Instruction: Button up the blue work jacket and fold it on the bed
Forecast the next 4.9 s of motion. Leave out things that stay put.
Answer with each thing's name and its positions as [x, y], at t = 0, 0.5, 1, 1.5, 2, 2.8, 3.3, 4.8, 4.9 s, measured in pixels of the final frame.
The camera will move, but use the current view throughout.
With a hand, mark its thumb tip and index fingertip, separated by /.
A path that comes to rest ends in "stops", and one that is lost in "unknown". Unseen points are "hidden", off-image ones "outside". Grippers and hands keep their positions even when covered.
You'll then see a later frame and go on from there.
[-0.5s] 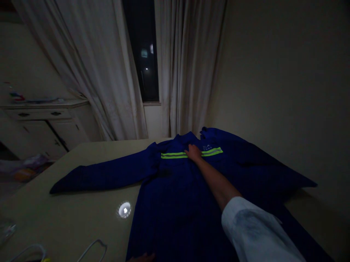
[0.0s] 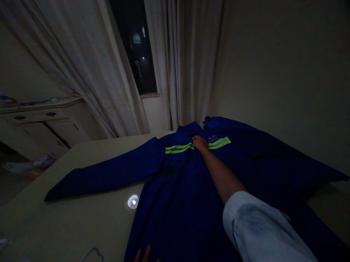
blue work jacket with neon stripes: [186, 198] [187, 198] [189, 197] [188, 198] [197, 205] [204, 222] [202, 218] [191, 203] [190, 201]
right hand: [193, 138]/[192, 141] [191, 139]/[191, 142] [193, 138]/[192, 141] [197, 135]/[196, 139] [209, 207]/[199, 198] outside outside [196, 146]/[197, 142] [196, 146]/[195, 142]

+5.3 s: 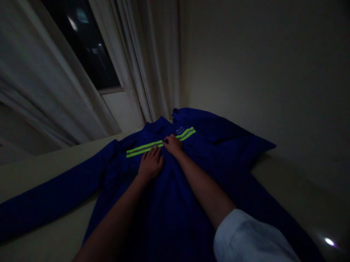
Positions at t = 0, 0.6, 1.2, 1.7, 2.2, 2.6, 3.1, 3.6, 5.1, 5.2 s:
blue work jacket with neon stripes: [164, 191] [168, 196] [167, 195] [167, 197] [167, 198] [167, 198] [166, 198] [167, 198] [171, 199] [170, 199]
right hand: [163, 142]/[164, 141] [163, 141]/[164, 140] [165, 139]/[164, 140] [163, 140]/[165, 140] [163, 140]/[165, 140] [163, 138]/[164, 137] [164, 139]/[162, 139] [164, 139]/[163, 139] [175, 166]/[173, 167] [182, 181]/[179, 181]

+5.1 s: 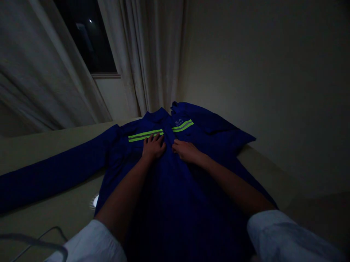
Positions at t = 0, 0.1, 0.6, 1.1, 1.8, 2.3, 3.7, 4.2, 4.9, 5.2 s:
blue work jacket with neon stripes: [171, 178] [171, 178] [174, 183] [175, 188] [175, 187] [171, 184] [174, 186] stops
left hand: [165, 143]/[163, 135] [165, 143]/[163, 135] [165, 143]/[163, 136] [182, 175]/[181, 163] outside/[208, 254] outside outside outside outside outside
right hand: [176, 151]/[174, 152] [182, 162]/[179, 163] outside outside [234, 255]/[230, 252] outside outside outside outside outside

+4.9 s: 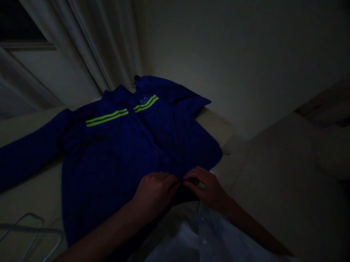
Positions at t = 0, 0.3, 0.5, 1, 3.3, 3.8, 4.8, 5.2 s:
left hand: [176, 184]/[175, 186] [175, 182]/[176, 184] [176, 183]/[176, 186] [181, 198]/[182, 196] [189, 185]/[186, 187] [173, 190]/[173, 189] [172, 180]/[171, 182] [172, 183]/[171, 184]
right hand: [184, 183]/[182, 177] [183, 182]/[180, 181] [183, 182]/[180, 183] [185, 193]/[176, 181] [131, 108]/[128, 102] [178, 179]/[178, 168] [178, 180]/[175, 182] [175, 186]/[178, 181]

